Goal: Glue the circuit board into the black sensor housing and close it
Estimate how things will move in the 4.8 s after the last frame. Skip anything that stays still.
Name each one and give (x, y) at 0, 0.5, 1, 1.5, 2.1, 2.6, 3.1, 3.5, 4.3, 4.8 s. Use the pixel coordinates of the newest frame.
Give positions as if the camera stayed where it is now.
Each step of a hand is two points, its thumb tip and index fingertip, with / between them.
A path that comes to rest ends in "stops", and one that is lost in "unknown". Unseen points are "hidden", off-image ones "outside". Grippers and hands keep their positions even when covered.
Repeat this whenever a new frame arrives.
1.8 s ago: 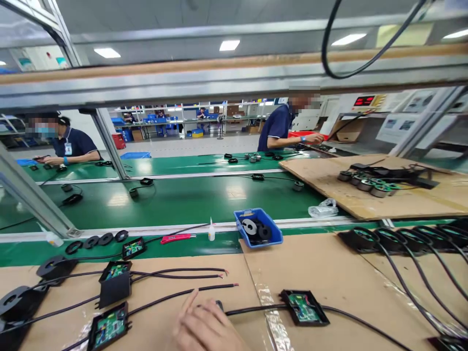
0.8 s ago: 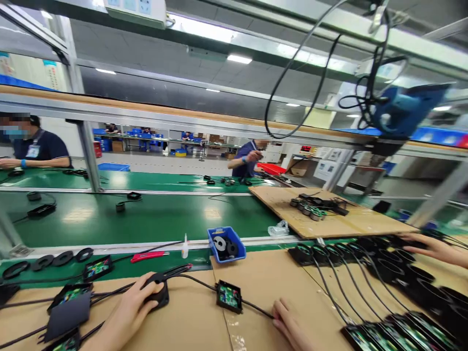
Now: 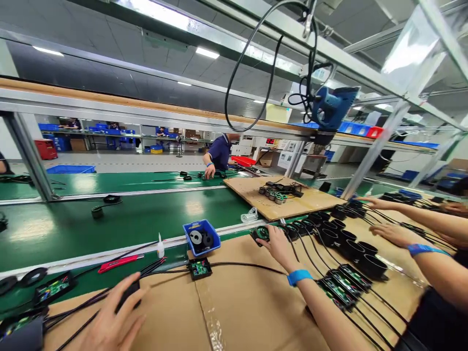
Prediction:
black sensor housing with green board, cable and circuit box: (260, 235) (167, 316) outside (146, 341) (154, 350) outside outside stops
small white glue bottle: (160, 249) (160, 249) (160, 249) (161, 250) (210, 299) (222, 320) (207, 331) (199, 342) (196, 347) (197, 350)
left hand: (140, 314)/(148, 289) (174, 312)/(166, 287) (156, 329)/(160, 317) (140, 339)/(153, 323) outside/(155, 327) outside/(161, 333) outside/(165, 337) outside/(165, 338) stops
right hand: (255, 233)/(259, 228) (215, 350)/(207, 308) (248, 322)/(242, 320) (160, 252)/(162, 244) (208, 294)/(209, 296) (217, 319)/(216, 311) (193, 335)/(198, 327) outside/(186, 341) outside/(184, 345) outside/(182, 348)

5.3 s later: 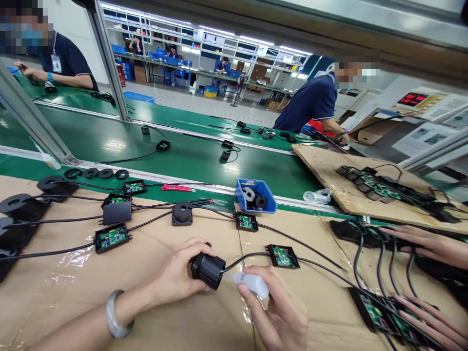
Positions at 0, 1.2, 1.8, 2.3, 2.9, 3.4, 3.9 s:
black sensor housing with green board, cable and circuit box: (208, 269) (209, 278) (210, 273) (202, 265) (194, 258) (194, 260) (195, 263)
small white glue bottle: (252, 284) (237, 290) (240, 286) (238, 229) (237, 192) (228, 191) (222, 191)
left hand: (209, 290)/(216, 258) (220, 312)/(213, 268) (217, 303)/(212, 263) unknown
right hand: (243, 285)/(242, 278) (234, 289)/(236, 276) (240, 294)/(235, 277) unknown

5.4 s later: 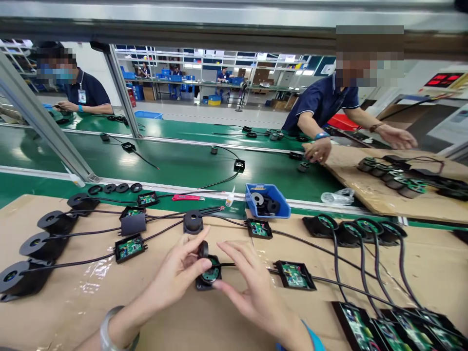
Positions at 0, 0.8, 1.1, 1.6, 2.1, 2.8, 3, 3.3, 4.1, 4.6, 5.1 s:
black sensor housing with green board, cable and circuit box: (209, 273) (211, 267) (212, 266) (214, 267) (210, 265) (217, 270) (222, 265) (220, 266) (217, 267) (213, 268) (211, 272)
black round cap with center hole: (204, 251) (211, 262) (212, 262) (212, 265) (209, 263) (220, 269) (222, 264) (221, 265) (219, 268) (216, 268) (211, 271)
left hand: (213, 262)/(210, 231) (213, 278)/(218, 273) (214, 277)/(221, 273) (221, 282)/(219, 277) (213, 274)/(212, 281) (231, 287)/(224, 246) (223, 256)/(226, 239) (223, 255)/(227, 243) (228, 262)/(228, 246) (210, 240)/(220, 246) (212, 287)/(217, 279)
right hand: (218, 275)/(217, 247) (236, 268)/(229, 267) (237, 268)/(229, 266) (240, 272)/(229, 268) (230, 280)/(220, 284) (225, 270)/(217, 250) (228, 267)/(217, 250) (225, 267)/(216, 251) (224, 268)/(216, 252) (222, 268)/(212, 257) (216, 277)/(206, 264)

